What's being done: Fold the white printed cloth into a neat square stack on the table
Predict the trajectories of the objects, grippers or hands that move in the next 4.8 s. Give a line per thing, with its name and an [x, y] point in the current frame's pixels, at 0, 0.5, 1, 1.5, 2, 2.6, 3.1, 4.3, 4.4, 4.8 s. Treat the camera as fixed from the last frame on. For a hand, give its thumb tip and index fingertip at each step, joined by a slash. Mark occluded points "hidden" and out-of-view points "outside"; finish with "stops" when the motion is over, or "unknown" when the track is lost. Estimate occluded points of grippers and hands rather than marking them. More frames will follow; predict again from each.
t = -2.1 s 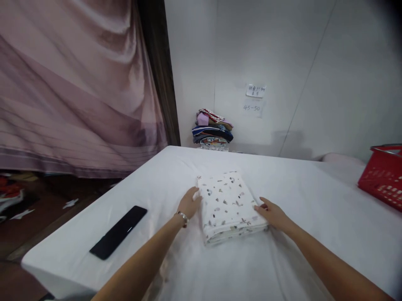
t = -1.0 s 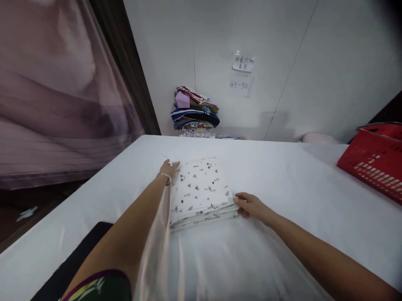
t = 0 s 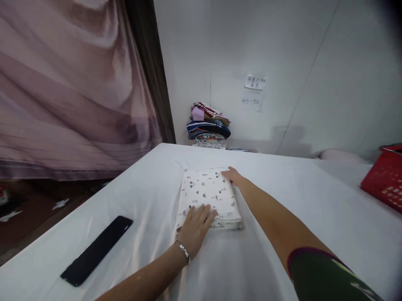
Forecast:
white printed cloth: [209, 196] [211, 197] [239, 191] stops
left hand: [202, 225]/[216, 213] [200, 217]/[212, 207] [206, 198]/[214, 185] [222, 217]/[219, 213] [224, 218]/[224, 223] [226, 221]/[226, 224] [228, 222]/[225, 217] [227, 219]/[228, 223] [227, 220]/[229, 223] [223, 217]/[224, 219]

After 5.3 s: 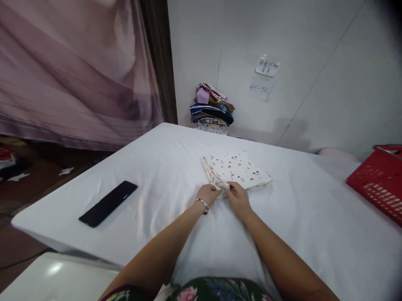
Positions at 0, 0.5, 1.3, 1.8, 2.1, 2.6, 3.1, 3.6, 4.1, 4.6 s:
left hand: [220, 191]/[217, 194] [217, 193]/[216, 193] [215, 184]/[213, 187] [214, 169]/[212, 171] [210, 170]/[209, 172] [208, 164]/[207, 165] [206, 160]/[205, 163] [204, 158]/[204, 161] [220, 167]/[217, 161] [218, 166]/[215, 159]
right hand: [228, 189]/[226, 184] [223, 195]/[219, 189] [218, 179]/[218, 172] [220, 175]/[221, 167] [219, 175]/[220, 168] [214, 168]/[213, 162] [211, 165]/[209, 160] [211, 165]/[209, 161] [232, 164]/[232, 157] [256, 167]/[259, 163]

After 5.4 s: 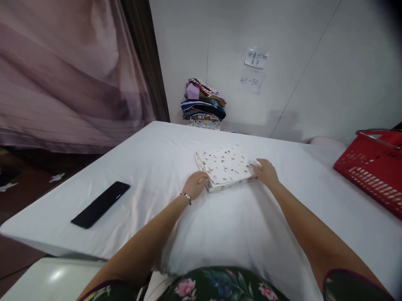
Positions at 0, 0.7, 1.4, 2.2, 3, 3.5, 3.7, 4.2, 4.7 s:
left hand: [208, 180]/[210, 180] [211, 188]/[212, 187] [212, 189]/[213, 187] [209, 188]/[211, 187] [210, 187]/[211, 188] [212, 187]/[209, 189] [211, 188]/[209, 188] [210, 186]/[210, 188] [212, 186]/[214, 178]
right hand: [252, 167]/[254, 162] [217, 181]/[215, 184] [220, 181]/[218, 181] [215, 190]/[211, 185] [217, 186]/[213, 182] [219, 183]/[217, 181] [217, 185]/[214, 182] [213, 183]/[211, 179] [218, 186]/[215, 182]

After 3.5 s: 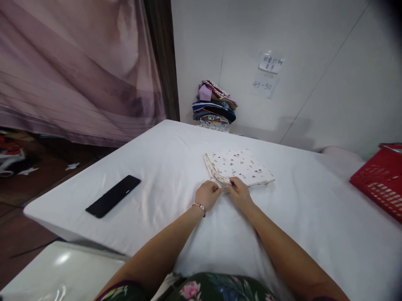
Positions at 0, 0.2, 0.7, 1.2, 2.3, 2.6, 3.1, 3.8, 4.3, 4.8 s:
left hand: [221, 189]/[218, 191] [220, 190]/[217, 190] [218, 188]/[218, 190] [221, 188]/[223, 180] [221, 181]/[219, 178] [225, 182]/[223, 180] [241, 172]/[238, 163] [255, 166]/[251, 159] [264, 178]/[263, 167] [261, 168]/[256, 170]
right hand: [228, 185]/[227, 183] [226, 187]/[224, 184] [222, 185]/[221, 181] [228, 189]/[225, 184] [274, 181]/[272, 178] [261, 184]/[260, 183] [261, 180]/[261, 180] [266, 177]/[266, 178] [269, 180]/[268, 176] [263, 177]/[263, 179]

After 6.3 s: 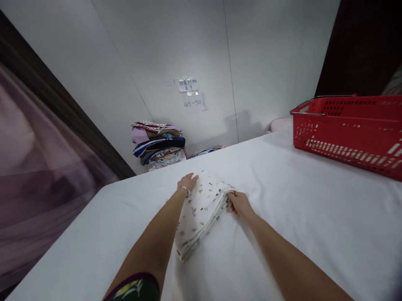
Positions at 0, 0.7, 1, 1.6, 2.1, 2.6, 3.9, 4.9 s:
left hand: [197, 176]/[194, 174] [200, 174]/[196, 175] [219, 178]/[217, 173] [221, 206]/[218, 201] [216, 203]/[214, 201] [217, 201]/[215, 202] [212, 212]/[217, 198] [218, 213]/[217, 210]
right hand: [228, 194]/[229, 201] [231, 192]/[232, 197] [232, 190]/[232, 195] [233, 192]/[234, 195] [227, 196]/[230, 200] [233, 198]/[233, 199] [226, 206]/[222, 207] [228, 208]/[223, 208]

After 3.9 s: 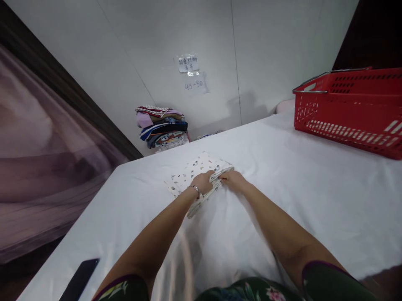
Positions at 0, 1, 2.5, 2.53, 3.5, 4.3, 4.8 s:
left hand: [209, 184]/[214, 173] [214, 186]/[213, 183] [213, 185]/[216, 186] [213, 185]/[215, 187] [212, 183]/[213, 180] [214, 184]/[216, 185] [213, 183]/[215, 184]

